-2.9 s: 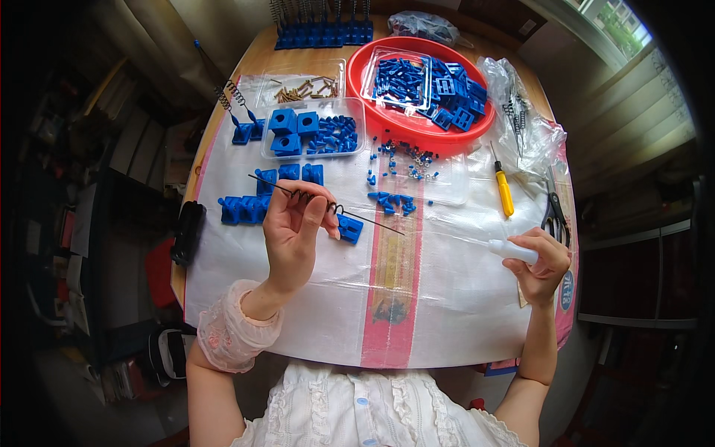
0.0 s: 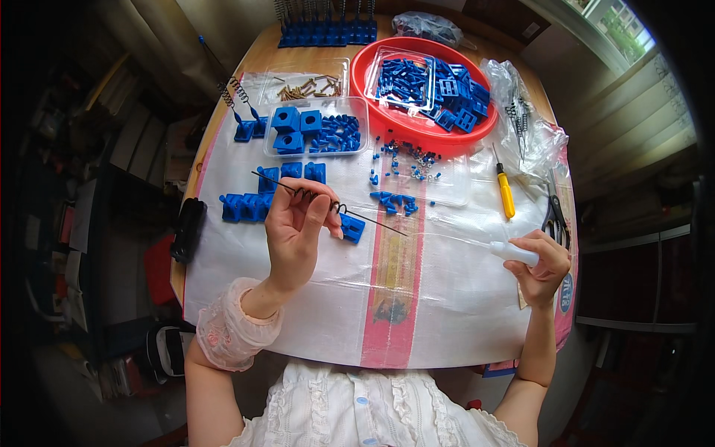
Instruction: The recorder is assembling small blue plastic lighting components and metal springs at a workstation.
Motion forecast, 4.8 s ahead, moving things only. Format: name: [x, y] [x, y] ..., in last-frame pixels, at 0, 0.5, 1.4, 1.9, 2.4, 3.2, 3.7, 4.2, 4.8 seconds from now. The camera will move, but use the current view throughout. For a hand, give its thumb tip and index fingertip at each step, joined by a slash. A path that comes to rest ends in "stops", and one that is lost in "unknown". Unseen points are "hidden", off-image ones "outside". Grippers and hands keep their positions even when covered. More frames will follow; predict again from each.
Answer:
black coiled wire antenna: [320, 201] [319, 201] [319, 202] [318, 200] [324, 220] [400, 207] [405, 204] [408, 198] [421, 198]
small white glue bottle: [514, 253] [514, 253] [516, 250] [531, 229] [540, 211] [537, 203] [495, 175] [485, 177] [483, 182]
left hand: [322, 198]/[321, 194] [322, 197]/[320, 193] [322, 198]/[320, 193] [320, 197]/[320, 191] [348, 227]/[335, 212] [416, 227]/[407, 205] [412, 222]/[405, 206] [414, 214]/[408, 198] [430, 217]/[426, 198]
right hand: [500, 262]/[513, 243] [501, 262]/[513, 243] [503, 258]/[515, 240] [530, 231]/[526, 224] [545, 214]/[541, 203] [524, 199]/[530, 196] [487, 186]/[496, 175] [480, 186]/[493, 175] [466, 233]/[464, 222]

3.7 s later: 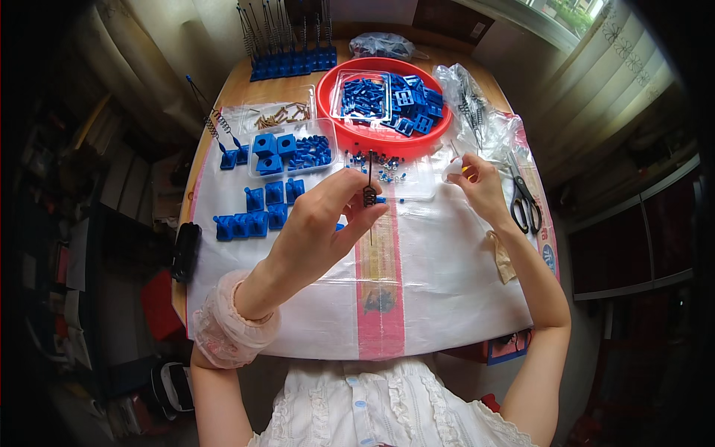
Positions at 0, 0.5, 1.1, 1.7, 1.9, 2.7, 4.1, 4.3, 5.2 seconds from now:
black coiled wire antenna: [370, 196] [372, 191] [383, 189] [419, 184] [444, 171] [459, 158] [458, 206] [455, 209] [452, 215]
left hand: [378, 210]/[370, 197] [380, 203]/[372, 191] [394, 204]/[387, 188] [405, 187]/[397, 166] [381, 205]/[374, 201] [379, 241]/[384, 232] [376, 234]/[384, 235] [376, 235]/[386, 237] [378, 233]/[389, 244]
right hand: [451, 179]/[457, 168] [444, 180]/[454, 168] [431, 217]/[428, 208] [414, 212]/[414, 204] [432, 201]/[433, 194] [442, 190]/[442, 184] [424, 218]/[423, 213] [420, 221]/[419, 218] [414, 226]/[416, 219]

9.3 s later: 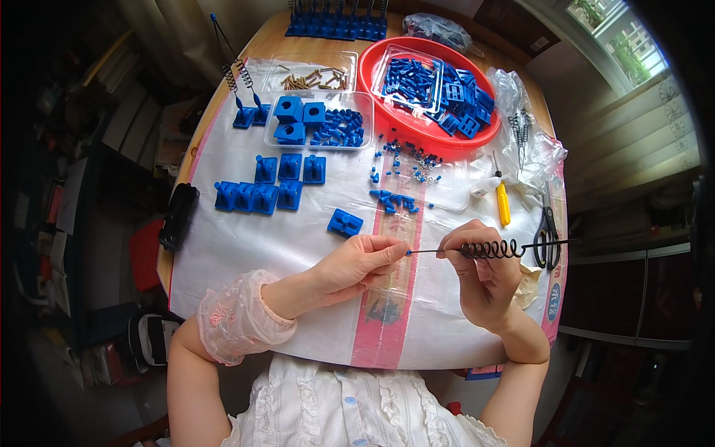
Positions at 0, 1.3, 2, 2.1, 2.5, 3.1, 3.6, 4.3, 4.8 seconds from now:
black coiled wire antenna: [489, 250] [474, 247] [463, 213] [462, 215] [446, 235] [452, 218] [448, 243] [447, 262] [451, 255]
right hand: [444, 250]/[450, 245] [436, 251]/[438, 248] [430, 233]/[436, 227] [430, 232]/[435, 228] [426, 241]/[431, 245] [426, 237]/[432, 233] [427, 247]/[429, 250] stops

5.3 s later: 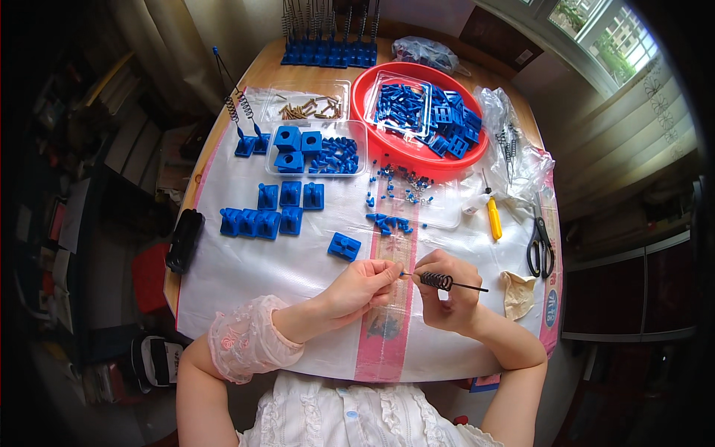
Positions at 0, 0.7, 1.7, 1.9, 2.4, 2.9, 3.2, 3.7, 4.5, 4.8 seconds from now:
black coiled wire antenna: [437, 280] [440, 248] [426, 253] stops
left hand: [399, 264]/[405, 279] [392, 266]/[393, 251] [402, 307]/[376, 313] [401, 309]/[377, 313] [404, 311]/[382, 316] stops
right hand: [420, 273]/[420, 274] [426, 254]/[425, 257] [414, 258]/[416, 260] stops

